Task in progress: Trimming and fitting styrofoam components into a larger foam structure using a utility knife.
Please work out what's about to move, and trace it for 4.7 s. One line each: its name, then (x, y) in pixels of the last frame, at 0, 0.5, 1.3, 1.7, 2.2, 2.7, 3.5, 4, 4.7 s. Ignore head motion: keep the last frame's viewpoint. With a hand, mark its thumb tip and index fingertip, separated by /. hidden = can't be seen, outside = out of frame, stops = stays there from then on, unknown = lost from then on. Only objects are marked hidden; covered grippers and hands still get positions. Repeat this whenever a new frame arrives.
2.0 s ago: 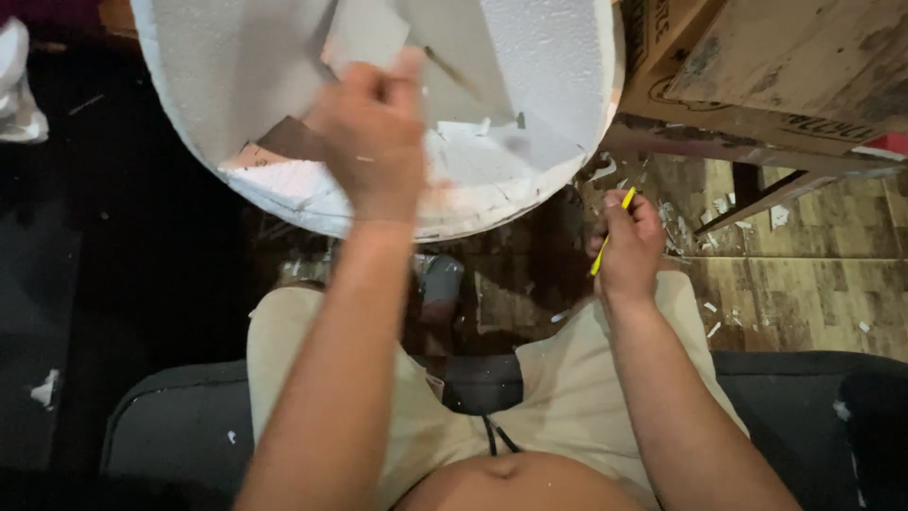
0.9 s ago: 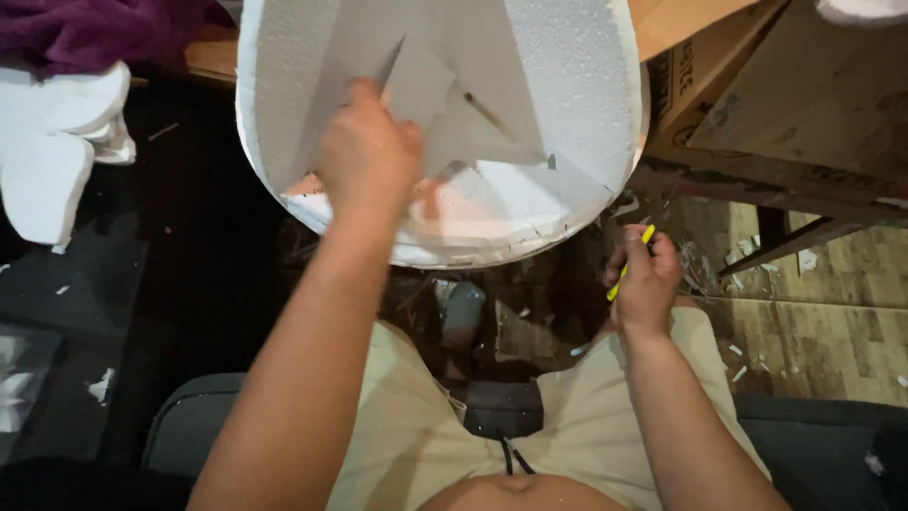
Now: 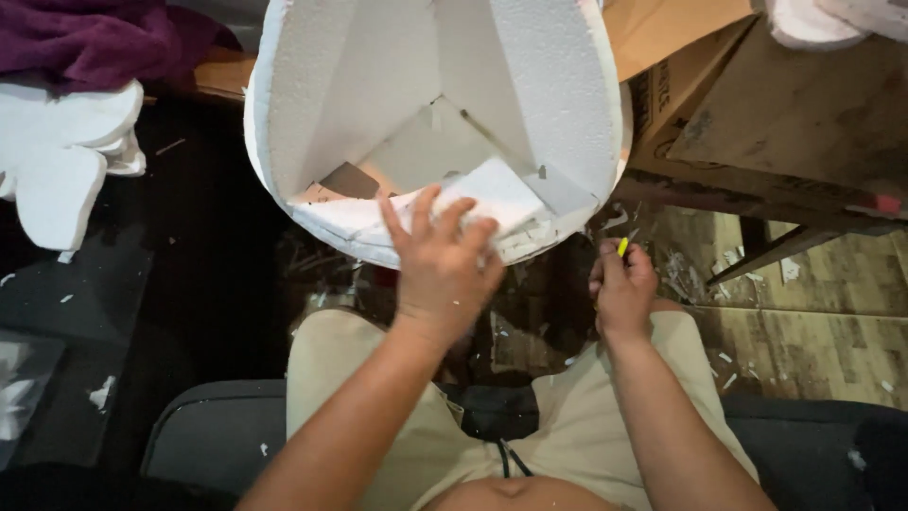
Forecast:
small flat styrofoam piece: (491, 199) (513, 196) (539, 195) (538, 190) (545, 190) (558, 198) (559, 201) (482, 195) (350, 194)
left hand: (485, 249)/(491, 231) (520, 235)/(499, 190) (566, 253)/(510, 160) (550, 242)/(509, 169) (562, 239)/(520, 174) (573, 252)/(531, 184) (565, 259)/(539, 186) (475, 260)/(462, 178) (364, 235)/(328, 213)

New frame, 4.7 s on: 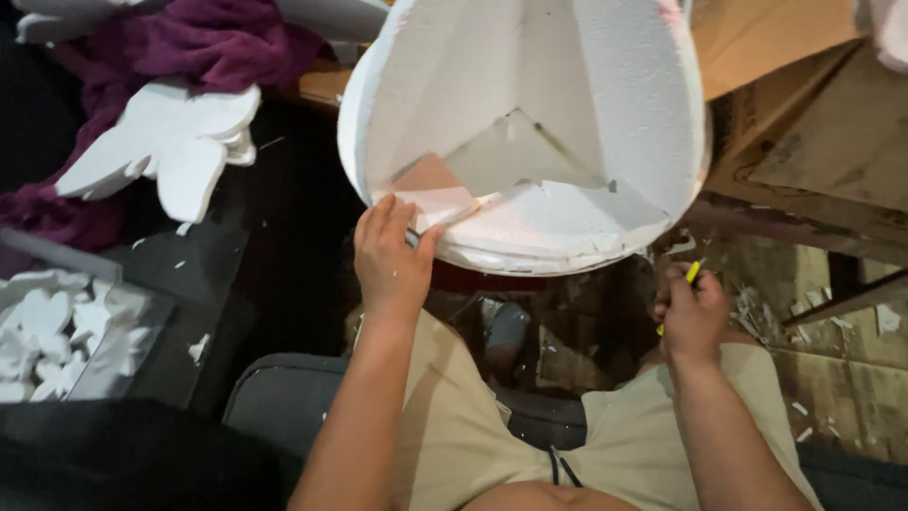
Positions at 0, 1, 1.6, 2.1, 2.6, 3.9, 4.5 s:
small flat styrofoam piece: (431, 193) (430, 215) (414, 210) (420, 219) (421, 207) (417, 198) (416, 200)
left hand: (438, 232)/(409, 208) (392, 212)/(384, 205) (401, 214)/(395, 222) (408, 228)/(404, 223) (408, 212)/(380, 210) (402, 206)/(392, 217) (398, 206)/(384, 218)

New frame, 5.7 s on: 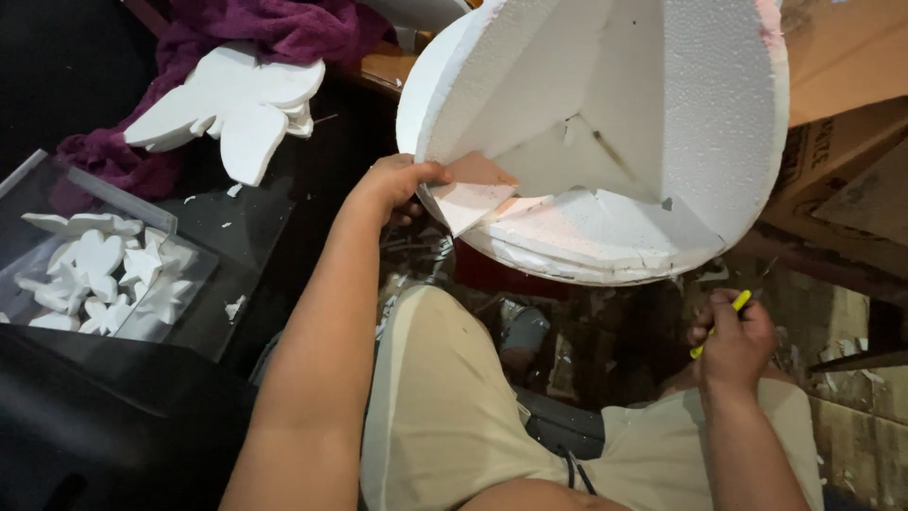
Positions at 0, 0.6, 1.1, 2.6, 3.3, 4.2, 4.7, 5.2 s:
yellow utility knife: (728, 315) (723, 316) (721, 312) (704, 307) (692, 307) (723, 320) (699, 299) (707, 300)
small flat styrofoam piece: (470, 192) (468, 189) (565, 236) (690, 221) (684, 222) (685, 265) (694, 232) (688, 234)
left hand: (447, 178)/(436, 179) (441, 167)/(405, 174) (537, 225)/(522, 213) (703, 272)/(662, 189) (692, 283)/(674, 201) (646, 314)/(710, 251) (657, 296)/(668, 221) (685, 286)/(663, 218)
right hand: (718, 297)/(717, 300) (712, 298)/(714, 298) (713, 292)/(714, 291) (691, 305)/(683, 308) (683, 314)/(676, 309) (725, 288)/(710, 287) (686, 265)/(684, 273) (703, 262)/(691, 274)

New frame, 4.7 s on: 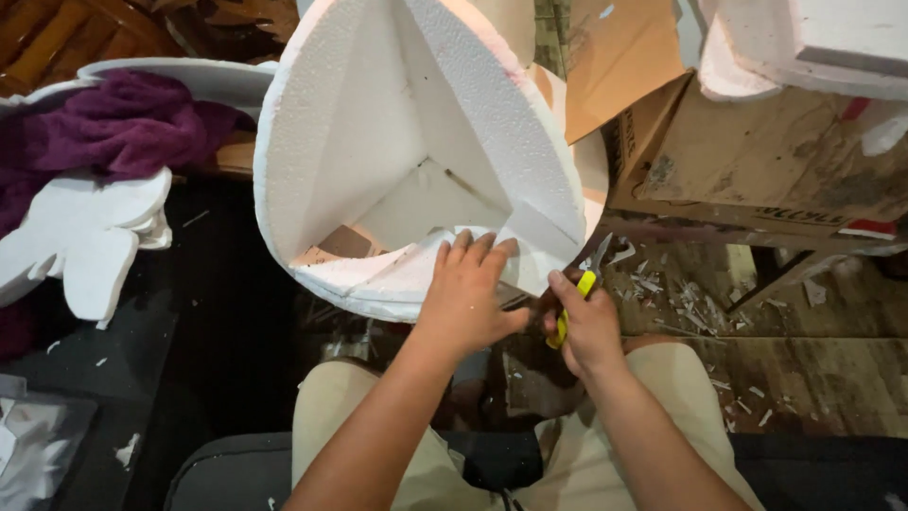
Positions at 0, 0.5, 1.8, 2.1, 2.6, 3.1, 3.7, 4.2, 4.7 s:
yellow utility knife: (575, 301) (578, 301) (602, 270) (601, 270) (599, 270) (598, 271) (597, 271) (592, 270) (600, 277)
left hand: (524, 316)/(512, 244) (545, 299)/(507, 242) (546, 302)/(522, 234) (546, 302)/(525, 236) (548, 299)/(530, 232) (535, 253)/(513, 210) (542, 246)/(523, 217) (549, 242)/(522, 212) (556, 240)/(522, 205)
right hand: (553, 273)/(556, 280) (562, 268)/(560, 280) (576, 242)/(580, 236) (574, 242)/(579, 234) (572, 245)/(581, 234) (569, 243)/(583, 233) (571, 249)/(583, 233) (576, 263)/(580, 234) (582, 273)/(585, 250)

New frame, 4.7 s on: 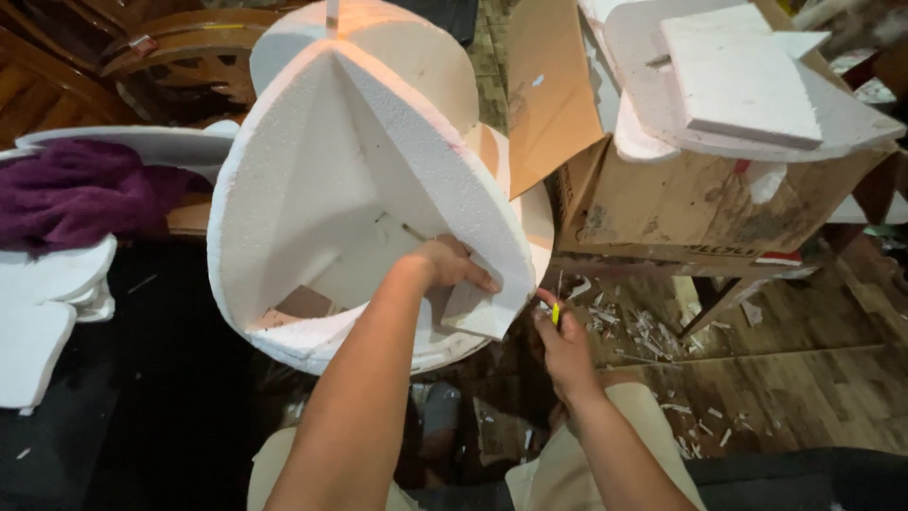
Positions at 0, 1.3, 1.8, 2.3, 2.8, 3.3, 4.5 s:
yellow utility knife: (555, 317) (541, 311) (553, 296) (556, 298) (556, 296) (556, 296) (501, 364)
right hand: (538, 314)/(539, 291) (539, 308)/(538, 306) (540, 287)/(542, 282) (539, 289)/(543, 280) (542, 288)/(544, 278) (540, 287)/(542, 277) (496, 371)/(494, 358)

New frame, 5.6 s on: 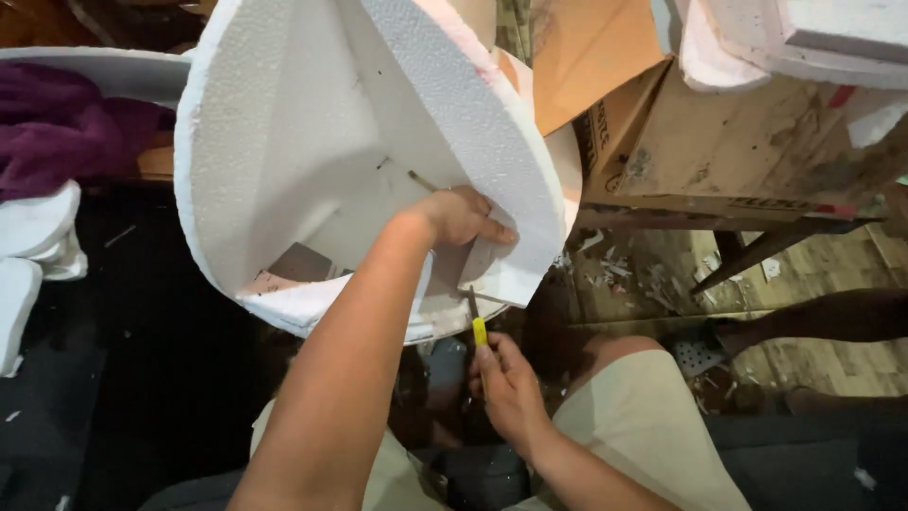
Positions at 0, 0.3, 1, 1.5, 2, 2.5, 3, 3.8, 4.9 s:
yellow utility knife: (481, 336) (478, 330) (486, 335) (527, 321) (502, 358) (498, 355) (495, 342) (482, 336) (485, 316)
left hand: (515, 239)/(503, 227) (516, 239)/(498, 229) (517, 238)/(503, 231) (516, 240)/(503, 220) (517, 239)/(500, 224) (517, 241)/(506, 223) (529, 246)/(506, 208) (535, 225)/(508, 215) (536, 235)/(509, 213)
right hand: (483, 347)/(474, 348) (479, 342)/(469, 340) (487, 347)/(478, 350) (529, 341)/(514, 330) (502, 346)/(493, 310) (497, 340)/(487, 312) (498, 334)/(490, 306) (484, 344)/(490, 333) (484, 321)/(492, 320)

